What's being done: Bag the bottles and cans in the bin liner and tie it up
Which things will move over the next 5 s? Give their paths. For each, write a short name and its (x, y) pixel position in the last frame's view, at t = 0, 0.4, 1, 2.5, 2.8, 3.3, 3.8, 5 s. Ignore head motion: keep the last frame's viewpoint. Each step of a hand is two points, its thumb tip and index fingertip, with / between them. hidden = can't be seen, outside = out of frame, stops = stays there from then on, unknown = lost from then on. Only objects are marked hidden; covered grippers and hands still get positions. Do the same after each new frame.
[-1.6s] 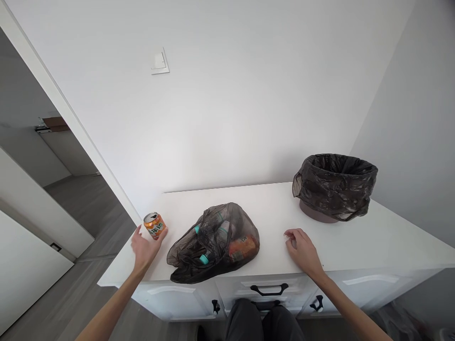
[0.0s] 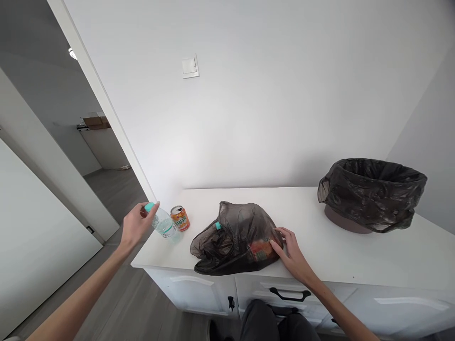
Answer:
clear bottle with teal cap: (164, 224) (167, 224) (172, 218) stops
clear bottle with teal cap: (230, 226) (230, 226) (227, 225) (154, 235) (158, 230) stops
left hand: (160, 204)/(153, 210) (166, 208)/(157, 213) (220, 226)/(216, 227) (150, 216)/(144, 219) (157, 212)/(150, 215) (150, 219)/(133, 215) (233, 245)/(241, 241) (265, 260)/(253, 239)
right hand: (275, 243)/(275, 230) (274, 243)/(274, 231) (276, 239)/(275, 228) (275, 243)/(274, 233) (275, 243)/(274, 232) (277, 242)/(276, 232) (278, 239)/(276, 228) (278, 240)/(280, 241)

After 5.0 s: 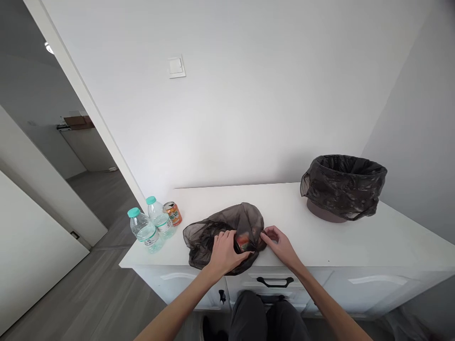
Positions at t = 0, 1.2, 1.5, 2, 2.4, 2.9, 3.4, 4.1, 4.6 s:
orange soda can: (242, 242) (240, 245) (239, 246) (238, 246) (180, 234) (201, 199) (193, 199) (186, 201) (186, 201)
translucent black bin liner: (225, 237) (225, 240) (228, 239) (226, 240) (228, 247) (227, 244) (227, 241) (226, 244) (224, 247)
left hand: (250, 253)/(240, 235) (255, 255)/(252, 235) (224, 247)/(225, 249) (246, 257)/(240, 229) (187, 235)/(177, 215) (207, 202)/(197, 185) (198, 200)/(191, 190) (207, 207)/(207, 199) (199, 216)/(201, 215)
right hand: (262, 233)/(264, 235) (266, 232)/(269, 237) (267, 229)/(271, 236) (268, 230)/(271, 237) (269, 231)/(271, 238) (270, 228)/(271, 236) (268, 227)/(270, 235) (266, 228)/(268, 236) (240, 265)/(249, 245)

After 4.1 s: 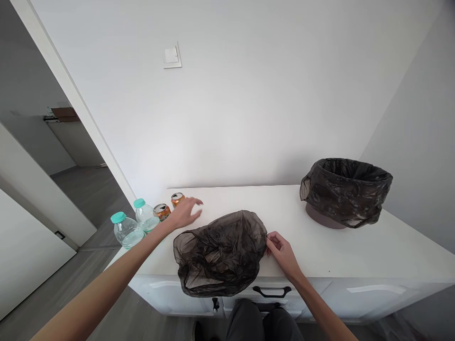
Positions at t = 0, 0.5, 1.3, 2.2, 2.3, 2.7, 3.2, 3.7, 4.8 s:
translucent black bin liner: (221, 253) (219, 258) (230, 266) (236, 282) (235, 275) (243, 261) (243, 262) (240, 245) (243, 255)
left hand: (202, 211)/(202, 202) (192, 223)/(195, 221) (176, 211)/(181, 203) (219, 247)/(221, 230) (217, 232)/(217, 220) (231, 302)/(240, 263) (221, 327)/(234, 273) (211, 228)/(212, 213) (211, 272)/(215, 269)
right hand: (265, 237)/(267, 245) (237, 280)/(247, 257) outside (262, 277)/(255, 253) (258, 263)/(252, 242) (262, 228)/(260, 217) (292, 291)/(272, 268) (277, 235)/(280, 228) (284, 265)/(278, 263)

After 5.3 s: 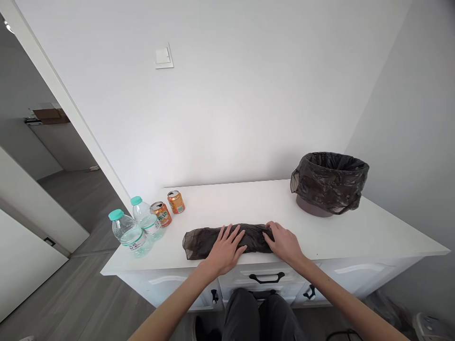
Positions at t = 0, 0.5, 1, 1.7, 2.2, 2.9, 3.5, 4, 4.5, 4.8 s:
translucent black bin liner: (231, 241) (239, 243) (250, 252) (250, 240) (249, 235) (246, 260) (245, 253) (247, 254) (231, 255) (231, 253)
left hand: (245, 249)/(246, 232) (222, 249)/(230, 236) (236, 278)/(240, 248) (221, 251)/(224, 235) (215, 223)/(219, 223) (229, 294)/(235, 260) (227, 259)/(234, 238) (239, 259)/(249, 245) unknown
right hand: (267, 232)/(268, 230) (270, 249)/(270, 243) (274, 247)/(272, 232) (284, 247)/(286, 243) (295, 238)/(288, 237) (283, 300)/(271, 273) (287, 262)/(284, 245) (282, 259)/(278, 262) (222, 230)/(223, 240) (222, 242)/(220, 239)

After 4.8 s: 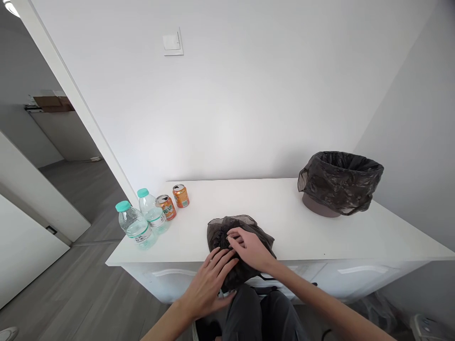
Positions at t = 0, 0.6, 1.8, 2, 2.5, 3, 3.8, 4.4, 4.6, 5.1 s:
translucent black bin liner: (238, 248) (244, 238) (285, 235) (280, 229) (277, 224) (274, 213) (273, 185) stops
small bin lined with a black bag: (340, 183) (340, 183) (340, 183) (340, 183) (340, 183) (340, 183) (339, 179) (327, 196) (318, 195) (322, 195)
left hand: (224, 291)/(238, 261) (214, 271)/(242, 248) (257, 245)/(263, 244) (256, 225)/(257, 220) (264, 234)/(268, 220) (231, 223)/(231, 214) (231, 223)/(232, 214) (228, 225)/(230, 216) (227, 231)/(229, 219) (206, 233)/(209, 220)
right hand: (229, 237)/(227, 234) (257, 264)/(240, 241) (311, 257)/(290, 241) (302, 230)/(292, 216) (278, 233)/(272, 220) (265, 235)/(268, 222) (314, 181)/(312, 166) (339, 186)/(334, 185) (335, 189)/(328, 184) (279, 235)/(275, 238)

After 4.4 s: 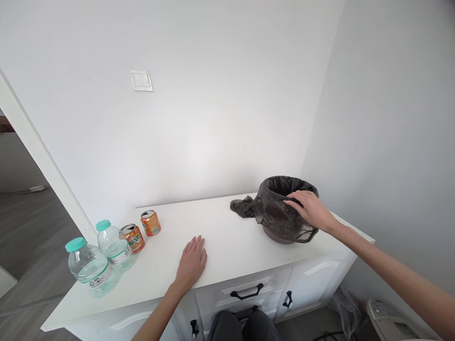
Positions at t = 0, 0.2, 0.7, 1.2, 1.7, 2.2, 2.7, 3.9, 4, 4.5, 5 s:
small bin lined with a black bag: (286, 209) (279, 210) (281, 209) (281, 209) (281, 209) (281, 209) (281, 209) (279, 211) (278, 211) (243, 219) (213, 230)
left hand: (204, 251)/(206, 240) (203, 257)/(205, 244) (180, 264)/(184, 248) (180, 261)/(183, 248) (180, 261)/(183, 249) (179, 263)/(182, 250) (179, 261)/(183, 249) (184, 266)/(191, 255) (184, 267)/(190, 255) (184, 267)/(190, 256) (184, 266)/(190, 260)
right hand: (288, 201)/(287, 200) (284, 204)/(281, 200) (249, 253)/(247, 256) (248, 247)/(247, 251) (249, 247)/(247, 250) (248, 246)/(247, 250) (289, 246)/(285, 247) (298, 191)/(295, 189) (297, 193)/(292, 194) (260, 195)/(255, 199) (248, 207)/(239, 207)

